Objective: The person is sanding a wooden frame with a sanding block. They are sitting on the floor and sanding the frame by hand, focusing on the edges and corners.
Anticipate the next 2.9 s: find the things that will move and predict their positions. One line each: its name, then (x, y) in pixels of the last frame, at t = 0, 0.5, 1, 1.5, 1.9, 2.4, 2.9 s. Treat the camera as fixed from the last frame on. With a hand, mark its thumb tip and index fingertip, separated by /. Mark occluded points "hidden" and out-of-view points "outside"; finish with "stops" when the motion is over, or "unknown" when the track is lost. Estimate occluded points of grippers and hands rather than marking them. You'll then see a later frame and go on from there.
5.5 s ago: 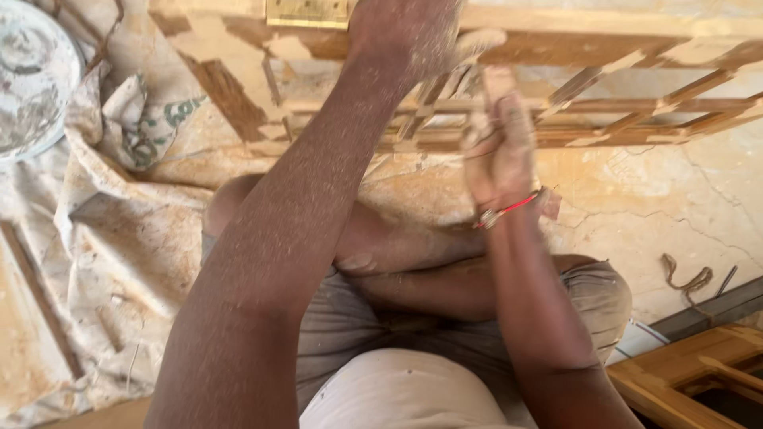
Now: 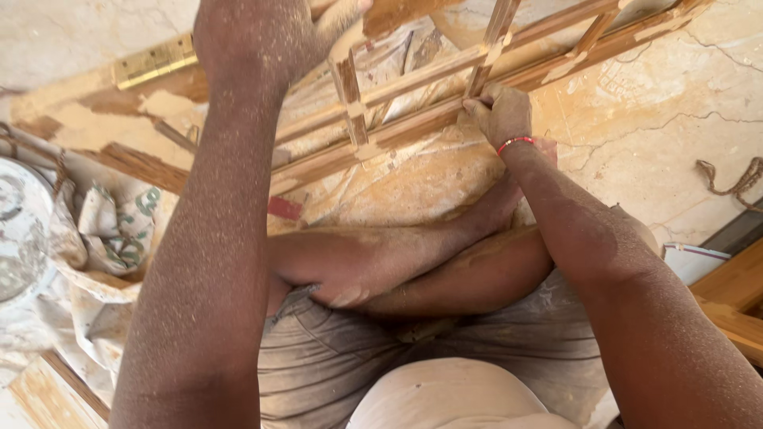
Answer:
small folded sandpaper piece: (476, 101) (478, 93) (477, 79) (473, 94) (493, 81) (473, 95) (429, 120)
left hand: (357, 0)/outside (359, 18)/outside (361, 17)/outside (369, 15)/(302, 12) (370, 22)/(308, 21) (366, 15)/(301, 2) (370, 20)/outside
right hand: (465, 105)/(478, 104) (470, 83)/(487, 91) (467, 81)/(484, 91) (474, 72)/(486, 82) (474, 75)/(488, 86) (469, 99)/(480, 104) (437, 110)/(441, 120)

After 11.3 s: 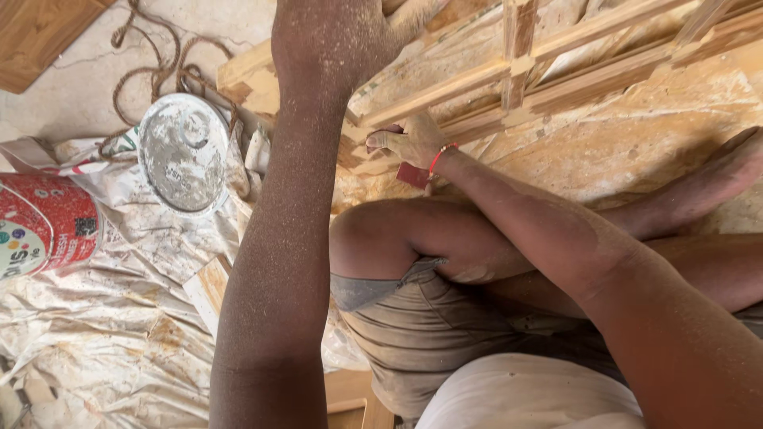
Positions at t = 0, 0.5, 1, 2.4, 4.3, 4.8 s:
wooden lattice frame with brass hinge: (596, 26) (593, 36) (601, 30) (612, 50) hidden (586, 31)
small folded sandpaper piece: (381, 136) (383, 141) (402, 135) (432, 121) (478, 92) hidden
left hand: (433, 8)/(376, 10) (436, 20)/(378, 17) (424, 5)/(375, 9) (457, 26)/(392, 2) unknown
right hand: (368, 144)/(369, 135) (374, 144)/(377, 139) (407, 130)/(398, 135) (443, 123)/(428, 121) (454, 95)/(487, 95) (363, 138)/(392, 130)

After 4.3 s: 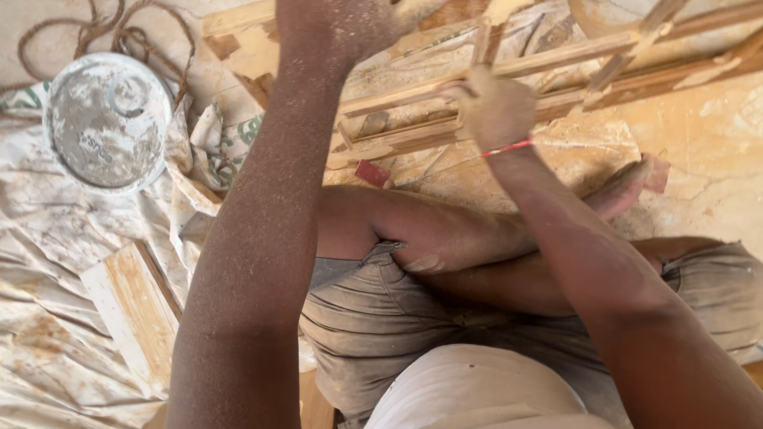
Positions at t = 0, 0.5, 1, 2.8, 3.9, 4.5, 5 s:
wooden lattice frame with brass hinge: hidden (559, 47) (569, 52) (566, 55) (574, 63) (575, 52) (572, 68)
small folded sandpaper piece: (459, 88) hidden hidden hidden (496, 69) (491, 67) (495, 95)
right hand: (438, 87)/(466, 93) (347, 116)/(375, 113) (353, 116)/(363, 118) (351, 120)/(368, 121) (478, 74)/(512, 95) (481, 86)/(499, 97) (482, 95)/(504, 103)

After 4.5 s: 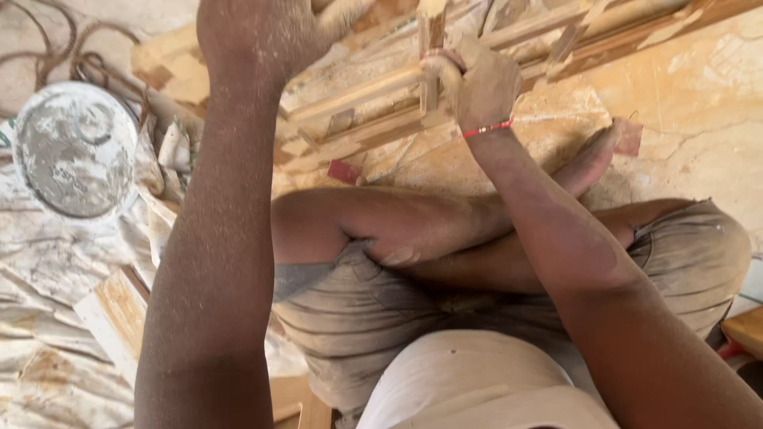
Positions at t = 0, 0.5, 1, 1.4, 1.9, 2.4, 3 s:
wooden lattice frame with brass hinge: (510, 38) (508, 55) (506, 35) (505, 47) (509, 45) (500, 67) (507, 60)
small folded sandpaper piece: (439, 58) (448, 86) (443, 80) (434, 100) (435, 119) (445, 35) (443, 15)
left hand: (371, 18)/(310, 16) (365, 10)/(306, 15) (356, 16)/outside outside/(292, 2) (364, 16)/outside (371, 31)/(309, 25) (372, 21)/(309, 20)
right hand: (430, 80)/(451, 88) (435, 88)/(459, 92) (437, 89)/(445, 95) (426, 106)/(440, 105) (422, 119)/(444, 123) (427, 22)/(464, 38) (429, 19)/(463, 31)

